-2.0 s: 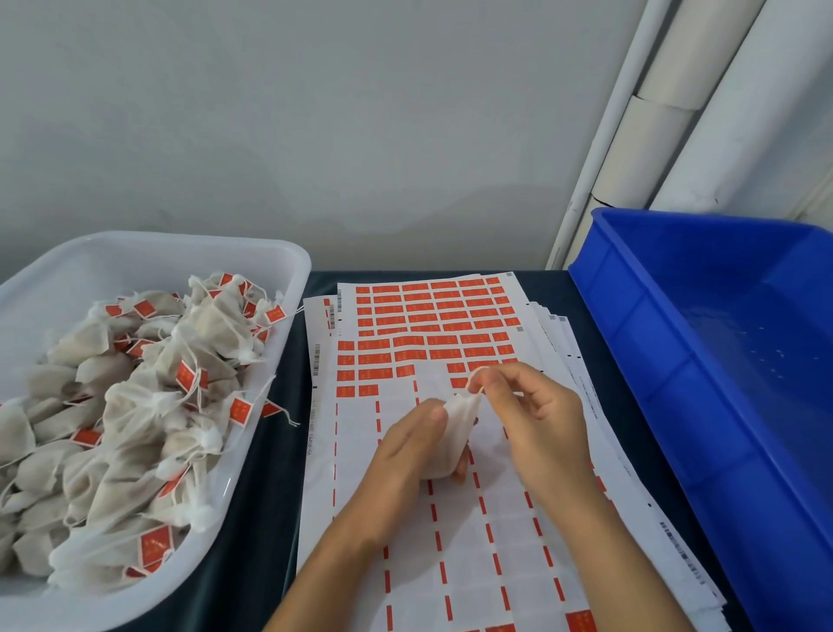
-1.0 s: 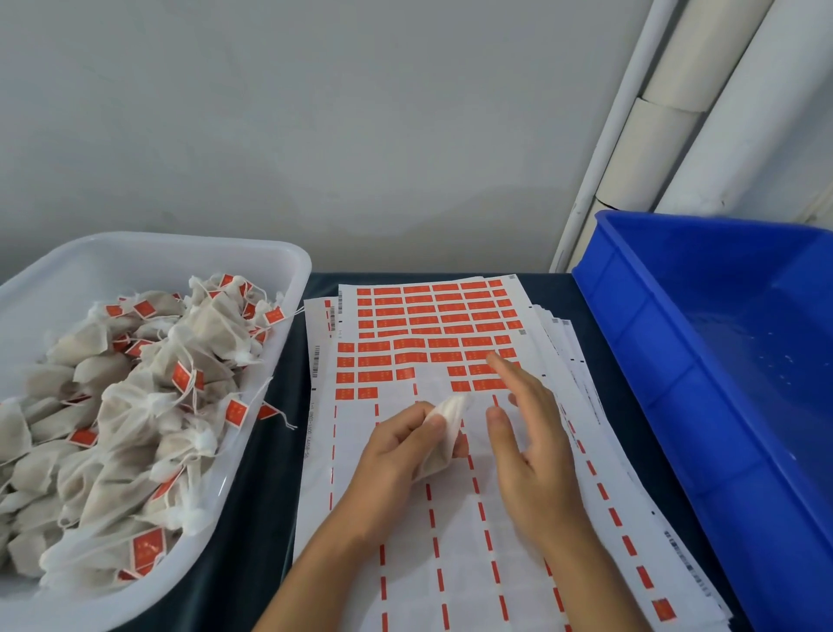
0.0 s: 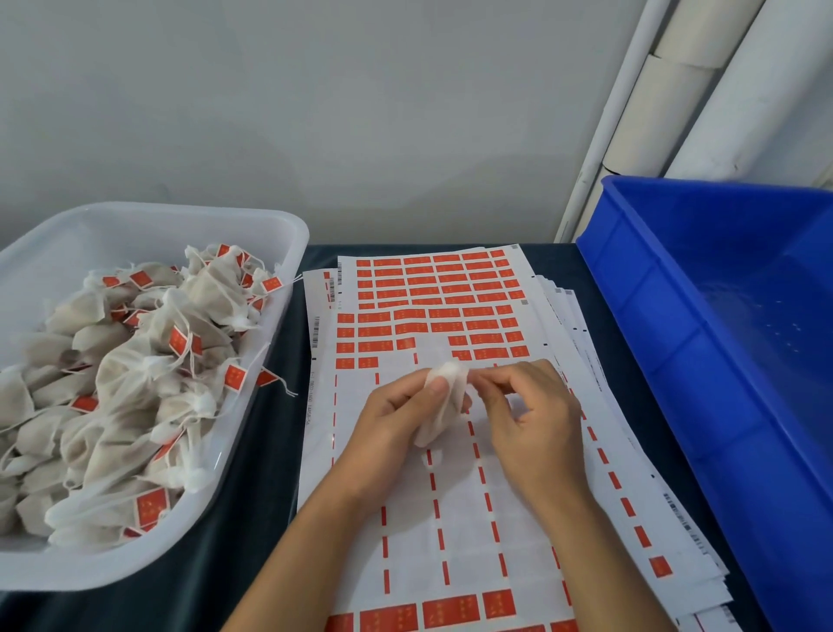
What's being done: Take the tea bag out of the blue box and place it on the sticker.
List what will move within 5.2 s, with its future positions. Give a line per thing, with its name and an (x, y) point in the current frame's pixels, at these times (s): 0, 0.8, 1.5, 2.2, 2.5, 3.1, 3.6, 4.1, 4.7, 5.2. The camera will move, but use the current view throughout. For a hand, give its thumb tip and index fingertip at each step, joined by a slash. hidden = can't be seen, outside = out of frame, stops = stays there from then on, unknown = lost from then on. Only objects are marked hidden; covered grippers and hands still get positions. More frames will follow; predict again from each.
white mesh tea bag with string: (442, 403) (448, 412) (454, 418) (444, 399) (434, 396) (441, 403) (441, 395) (438, 402) (440, 403) (449, 409)
left hand: (448, 374)/(474, 390) (468, 405)/(467, 415) (478, 414)/(473, 417) (462, 385)/(460, 396) (450, 380)/(454, 390) (460, 392)/(469, 411) (450, 377)/(469, 398) (446, 378)/(468, 392) (452, 383)/(470, 402) (453, 380)/(471, 373)
right hand: (475, 386)/(479, 374) (473, 392)/(466, 391) (475, 393)/(469, 397) (465, 399)/(458, 394) (465, 395)/(462, 388) (465, 388)/(462, 384) (458, 403)/(457, 384) (458, 403)/(465, 373) (459, 403)/(468, 387) (467, 398)/(473, 398)

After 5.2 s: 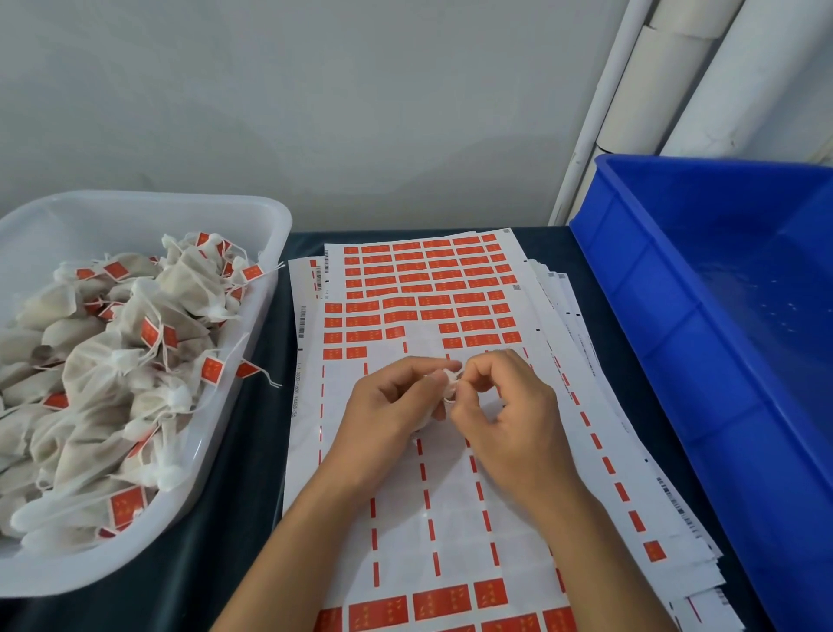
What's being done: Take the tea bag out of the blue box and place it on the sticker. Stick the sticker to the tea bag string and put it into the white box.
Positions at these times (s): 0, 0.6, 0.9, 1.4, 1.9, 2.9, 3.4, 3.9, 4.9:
white mesh tea bag with string: (437, 397) (438, 409) (434, 424) (425, 418) (431, 416) (409, 423) stops
left hand: (442, 368)/(460, 360) (448, 372)/(467, 384) (449, 380)/(461, 390) (437, 376)/(455, 387) (445, 378)/(461, 378) (438, 374)/(447, 390) stops
right hand: (456, 386)/(462, 386) (483, 367)/(489, 366) (490, 364)/(483, 361) (488, 364)/(472, 354) (468, 372)/(476, 390) (454, 337)/(491, 328) (457, 341)/(485, 331) (468, 338)/(486, 325) (462, 333)/(490, 328)

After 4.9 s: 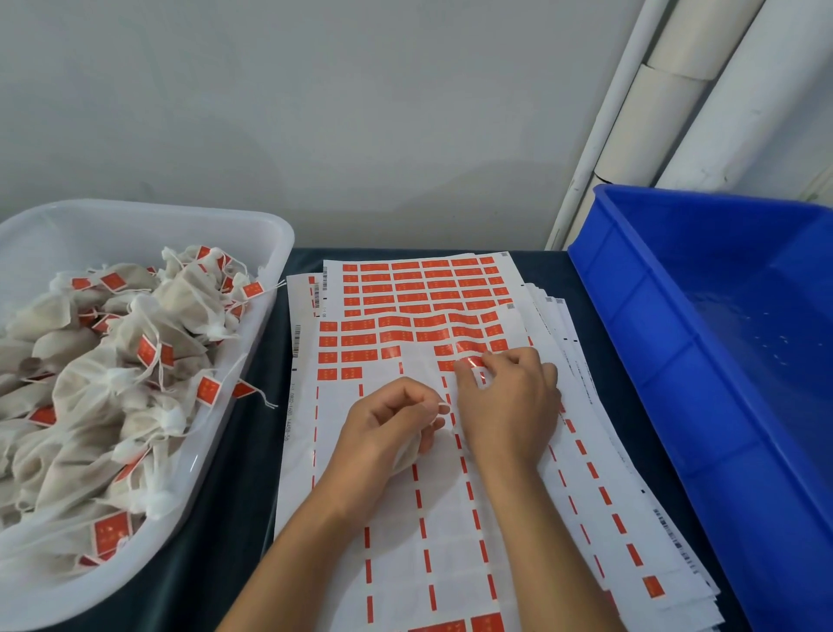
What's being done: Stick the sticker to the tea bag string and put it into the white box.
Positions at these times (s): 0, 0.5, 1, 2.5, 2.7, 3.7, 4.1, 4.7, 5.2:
right hand: (461, 357)/(488, 352) (463, 356)/(481, 346) (464, 356)/(479, 344) (477, 349)/(489, 350) (470, 358)/(498, 366) (475, 347)/(491, 357) (471, 350)/(487, 354) (470, 349)/(485, 356) (463, 351)/(484, 352)

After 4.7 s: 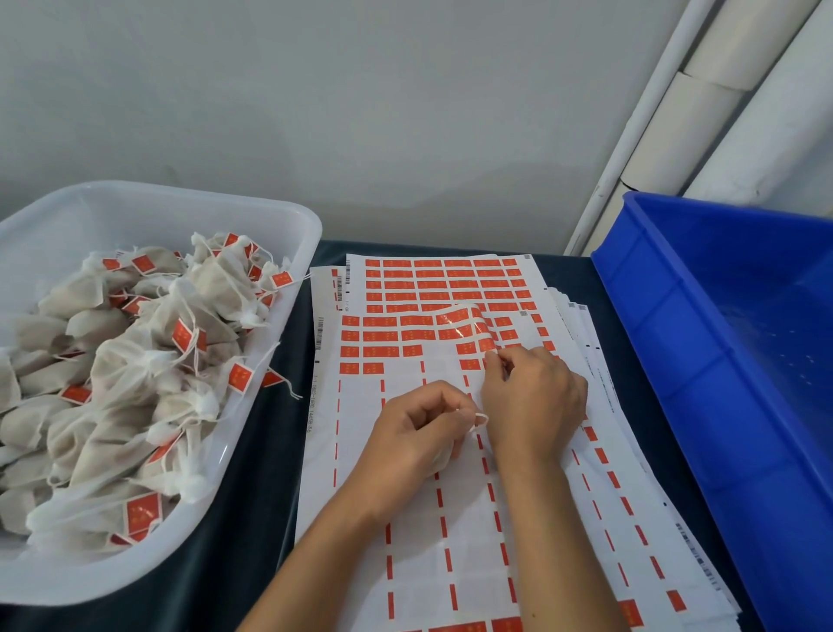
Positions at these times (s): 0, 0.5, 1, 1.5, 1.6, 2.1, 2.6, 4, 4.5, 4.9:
white mesh tea bag with string: (444, 455) (445, 455) (445, 455) (444, 455) (444, 455) (443, 455) (444, 456) (463, 441) (457, 465) (450, 455)
red fold-over sticker: (479, 364) (479, 364) (479, 364) (479, 364) (479, 364) (478, 364) (478, 365) (552, 293) (492, 342) (494, 344)
left hand: (470, 406)/(488, 425) (471, 406)/(492, 424) (468, 409)/(487, 425) (468, 406)/(487, 425) (469, 406)/(487, 425) (470, 406)/(488, 424) (469, 406)/(486, 425) (456, 392)/(469, 404) (469, 405)/(479, 416) (468, 409)/(480, 420)
right hand: (493, 350)/(507, 358) (486, 352)/(506, 354) (488, 361)/(507, 364) (488, 365)/(506, 359) (489, 365)/(506, 359) (483, 358)/(511, 358) (485, 364)/(507, 360) (520, 331)/(566, 296) (480, 397)/(513, 340) (489, 393)/(520, 344)

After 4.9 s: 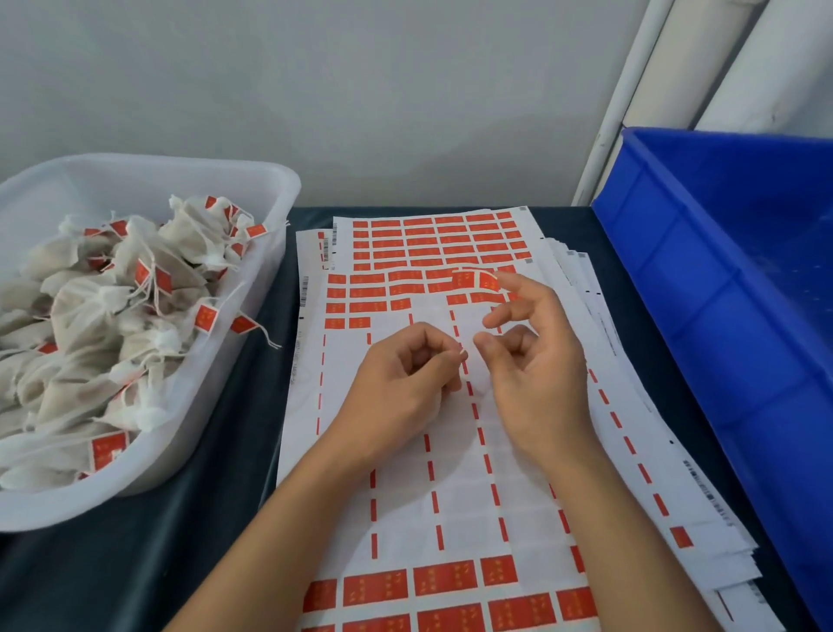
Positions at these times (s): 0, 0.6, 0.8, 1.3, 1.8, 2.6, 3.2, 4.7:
white mesh tea bag with string: (436, 397) (427, 395) (437, 397) (434, 392) (437, 393) (441, 397) (429, 401) (428, 377)
red fold-over sticker: (476, 279) (521, 299) (500, 297) (476, 308) (480, 316) (472, 326) (449, 328) (471, 339)
left hand: (453, 351)/(467, 360) (446, 326)/(459, 342) (451, 322)/(465, 331) (448, 315)/(462, 325) (448, 332)/(469, 342) (453, 333)/(480, 341) (440, 323)/(456, 352) (470, 346)/(456, 341)
right hand: (475, 333)/(502, 272) (529, 296)/(540, 285) (507, 309)/(510, 287) (489, 319)/(475, 313) (492, 326)/(476, 316) (481, 332)/(472, 326) (501, 314)/(481, 294) (481, 337)/(474, 349)

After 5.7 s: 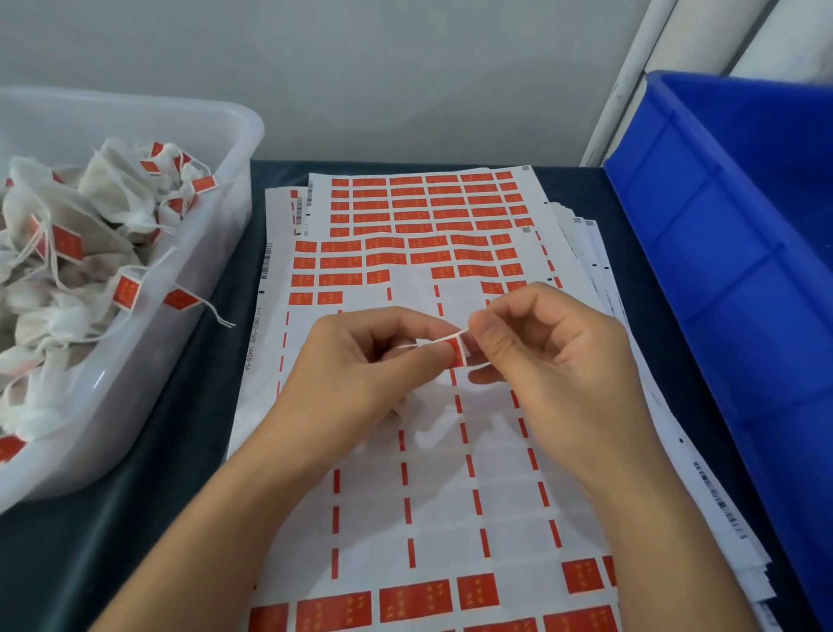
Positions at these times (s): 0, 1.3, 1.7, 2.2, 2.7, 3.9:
white mesh tea bag with string: (394, 397) (386, 434) (389, 431) (393, 392) (394, 398) outside
red fold-over sticker: (456, 349) (456, 361) (450, 354) (455, 357) (444, 345) outside
left hand: (449, 339)/(463, 338) (448, 342)/(458, 358) (440, 338)/(450, 356) (449, 349)/(456, 360) (434, 344)/(441, 343) outside
right hand: (477, 314)/(475, 321) (478, 321)/(477, 328) (455, 354)/(462, 317) (461, 337)/(452, 346) (452, 328)/(451, 333) outside

